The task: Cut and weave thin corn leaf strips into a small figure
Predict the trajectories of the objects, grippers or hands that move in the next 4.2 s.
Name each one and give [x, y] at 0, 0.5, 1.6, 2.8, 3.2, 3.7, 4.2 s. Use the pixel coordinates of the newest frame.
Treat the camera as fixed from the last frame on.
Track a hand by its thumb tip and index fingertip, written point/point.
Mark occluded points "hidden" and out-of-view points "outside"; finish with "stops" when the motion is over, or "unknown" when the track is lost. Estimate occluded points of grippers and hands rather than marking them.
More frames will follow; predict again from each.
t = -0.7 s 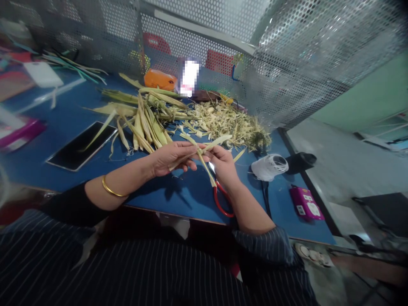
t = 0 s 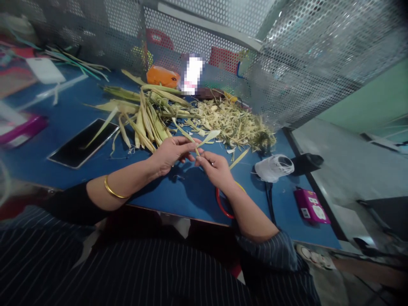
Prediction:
left hand: [200, 143]/[200, 144] [203, 151]/[201, 157] [197, 153]/[201, 154] [204, 157]/[203, 154] [206, 157]/[205, 152] [202, 149]/[200, 147] [200, 147]/[197, 143]
right hand: [199, 155]/[200, 166] [204, 154]/[207, 159] [202, 158]/[200, 159] [202, 155]/[204, 161] [205, 150]/[210, 159] [208, 150]/[211, 147] [199, 163]/[189, 159]

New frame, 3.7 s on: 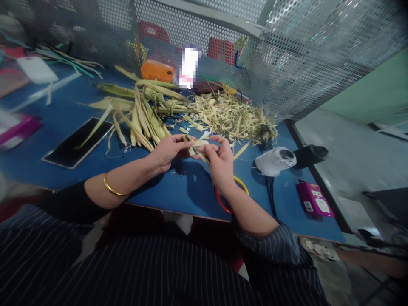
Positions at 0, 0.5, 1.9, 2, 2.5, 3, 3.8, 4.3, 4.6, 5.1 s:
left hand: [199, 145]/[197, 142] [196, 142]/[194, 139] [197, 147]/[196, 147] [197, 148]/[198, 147] [198, 146]/[194, 147] [198, 147]/[199, 144] [198, 151]/[196, 147] [199, 154]/[197, 149] [198, 157]/[199, 150] [198, 158]/[200, 151]
right hand: [205, 145]/[208, 142] [195, 158]/[184, 154] [200, 148]/[204, 147] [199, 148]/[203, 149] [195, 151]/[199, 157] [203, 146]/[202, 151] [203, 148]/[202, 152] [201, 151]/[204, 143] [202, 152]/[201, 154] [201, 152]/[197, 153]

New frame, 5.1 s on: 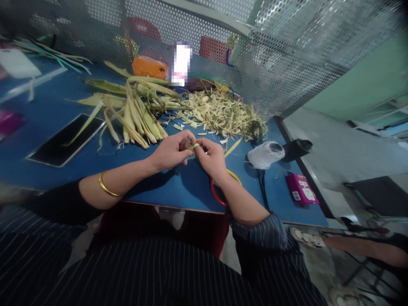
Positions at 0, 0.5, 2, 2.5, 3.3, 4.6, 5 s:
woven corn leaf strips: [194, 148] [195, 150] [195, 151] [191, 143] [194, 149] [195, 152] [196, 158]
left hand: [193, 154]/[195, 146] [194, 154]/[192, 148] [194, 154]/[193, 153] [192, 149]/[191, 144] [194, 155]/[193, 150] [198, 158]/[196, 159] [200, 162]/[193, 166]
right hand: [196, 148]/[191, 148] [195, 148]/[197, 149] [204, 137]/[205, 143] [197, 144]/[194, 147] [197, 148]/[200, 150] [199, 144]/[198, 137] [194, 147]/[195, 138]

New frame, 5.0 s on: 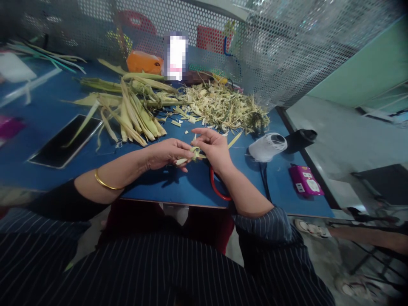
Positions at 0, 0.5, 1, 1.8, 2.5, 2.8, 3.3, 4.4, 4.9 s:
woven corn leaf strips: [194, 153] [192, 149] [191, 145] [182, 139] [186, 135] [186, 137] [185, 134] [189, 142] [190, 147]
left hand: [198, 157]/[192, 162] [197, 152]/[196, 157] [196, 148]/[190, 154] [192, 137]/[187, 138] [190, 138]/[187, 133] [193, 141]/[185, 142] [189, 134]/[186, 135] [194, 139]/[193, 147] [196, 147]/[193, 152]
right hand: [192, 142]/[193, 133] [194, 137]/[194, 135] [200, 135]/[202, 140] [178, 162]/[178, 165] [191, 142]/[193, 138] [192, 141]/[192, 150] [193, 142]/[195, 154] [210, 128]/[205, 129] [198, 133]/[198, 140]

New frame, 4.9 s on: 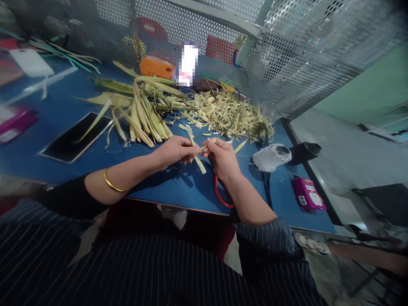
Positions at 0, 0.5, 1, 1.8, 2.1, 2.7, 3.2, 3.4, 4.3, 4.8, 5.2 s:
woven corn leaf strips: [198, 151] [197, 147] [196, 143] [205, 157] [195, 133] [195, 137] [199, 148] [198, 153] [200, 150] [195, 141] [195, 142]
left hand: [204, 152]/[200, 157] [202, 139]/[201, 150] [203, 145]/[198, 147] [208, 157]/[204, 164] [204, 137]/[202, 137] [201, 139]/[196, 133] [202, 140]/[206, 145] [206, 150]/[204, 152] [204, 146]/[202, 154] [197, 137]/[194, 143] [200, 139]/[196, 147]
right hand: [207, 139]/[206, 145] [222, 130]/[213, 137] [202, 145]/[205, 154] [208, 140]/[208, 146] [202, 145]/[203, 152] [194, 151]/[197, 161] [208, 140]/[210, 139] [205, 141]/[207, 141] [222, 131]/[216, 132] [194, 149]/[197, 158] [203, 146]/[203, 154]

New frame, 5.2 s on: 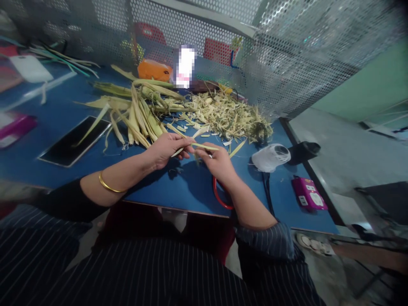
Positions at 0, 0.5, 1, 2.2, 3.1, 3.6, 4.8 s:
woven corn leaf strips: [193, 144] [198, 170] [194, 147] [192, 141] [199, 150] [189, 134] [195, 142]
left hand: [197, 141]/[194, 149] [206, 170]/[196, 180] [194, 150]/[196, 153] [197, 141]/[195, 143] [202, 151]/[202, 151] [194, 136]/[190, 136] [200, 145]/[196, 141]
right hand: [200, 148]/[201, 155] [196, 148]/[198, 154] [199, 151]/[197, 153] [200, 147]/[203, 145] [204, 144]/[207, 151] [207, 142]/[209, 147] [204, 144]/[202, 142]

